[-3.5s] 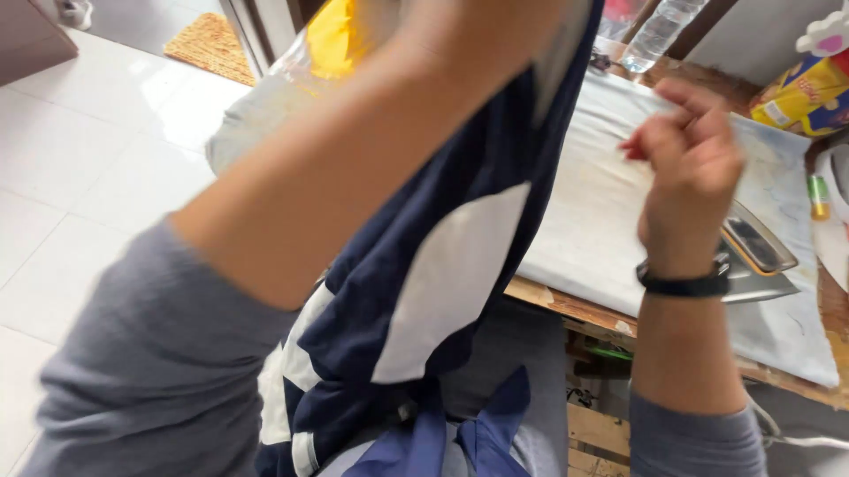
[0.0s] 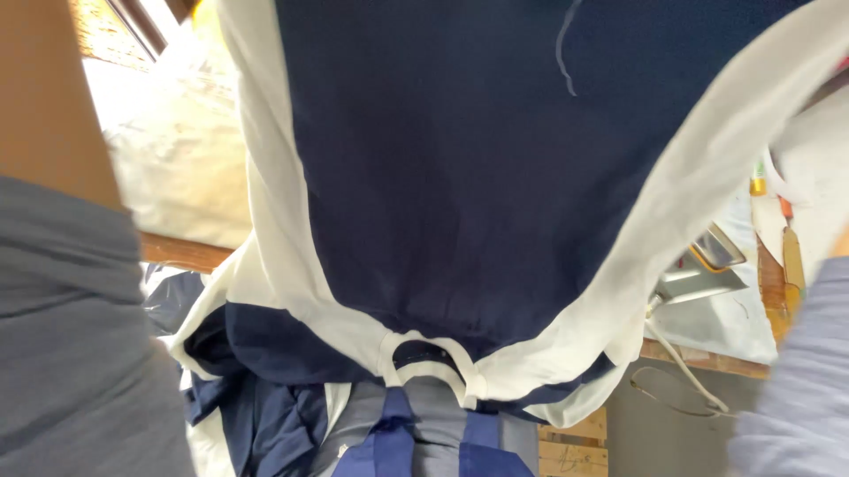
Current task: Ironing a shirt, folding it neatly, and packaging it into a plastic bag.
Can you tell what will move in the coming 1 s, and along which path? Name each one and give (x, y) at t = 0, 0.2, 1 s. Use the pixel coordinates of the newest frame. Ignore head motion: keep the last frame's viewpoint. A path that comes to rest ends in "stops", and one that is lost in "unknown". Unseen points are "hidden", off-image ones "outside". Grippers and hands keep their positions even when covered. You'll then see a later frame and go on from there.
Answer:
navy and white shirt: hidden (452, 198) (450, 227)

